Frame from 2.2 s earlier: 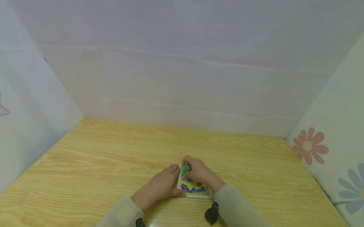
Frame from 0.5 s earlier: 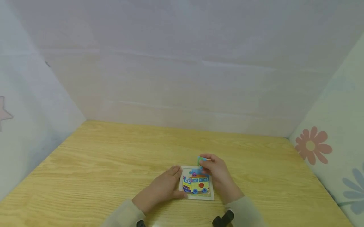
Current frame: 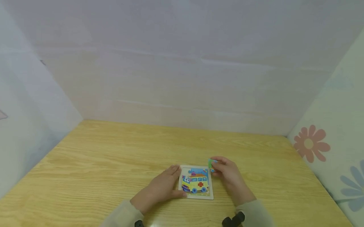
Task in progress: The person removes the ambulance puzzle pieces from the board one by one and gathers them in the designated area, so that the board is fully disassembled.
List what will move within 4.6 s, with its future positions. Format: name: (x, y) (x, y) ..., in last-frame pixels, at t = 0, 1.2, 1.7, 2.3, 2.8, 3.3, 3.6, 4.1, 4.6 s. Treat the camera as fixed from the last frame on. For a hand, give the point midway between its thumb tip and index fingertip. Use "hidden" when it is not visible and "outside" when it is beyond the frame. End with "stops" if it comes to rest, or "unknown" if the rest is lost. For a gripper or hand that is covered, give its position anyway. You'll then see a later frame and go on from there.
green and blue puzzle piece: (212, 164) (218, 168) (216, 168) hidden hidden hidden hidden hidden (218, 169)
right hand: (206, 161) (211, 167) (212, 164) (204, 157) (195, 163) (190, 169) (189, 170) (188, 172) (186, 173)

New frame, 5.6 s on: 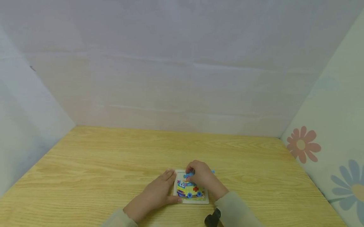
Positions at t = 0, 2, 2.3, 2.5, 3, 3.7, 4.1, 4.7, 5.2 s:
blue puzzle piece with red spot: (191, 175) (191, 175) (191, 175) (191, 175) (191, 175) (194, 169) (203, 168) (216, 169) (223, 171)
right hand: (181, 177) (182, 176) (182, 176) (182, 176) (183, 176) (186, 167) (195, 166) (209, 167) (216, 171)

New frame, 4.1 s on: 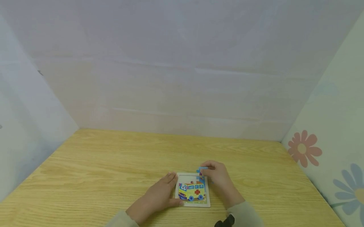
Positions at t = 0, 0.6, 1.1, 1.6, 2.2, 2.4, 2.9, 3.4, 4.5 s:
blue puzzle piece with red spot: (204, 170) (217, 172) (224, 174) stops
right hand: (196, 168) (210, 170) (217, 173) (217, 175) (218, 175) (217, 175) (218, 176) (217, 169) (195, 178)

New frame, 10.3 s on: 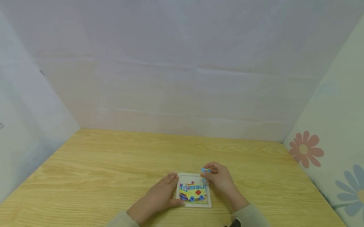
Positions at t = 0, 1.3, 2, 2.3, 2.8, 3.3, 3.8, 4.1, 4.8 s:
blue, white and orange puzzle piece: (205, 171) (219, 169) (229, 171) (232, 172) (235, 175) stops
right hand: (198, 171) (213, 168) (223, 170) (226, 171) (229, 174) (230, 176) (231, 176) (231, 176) (230, 173)

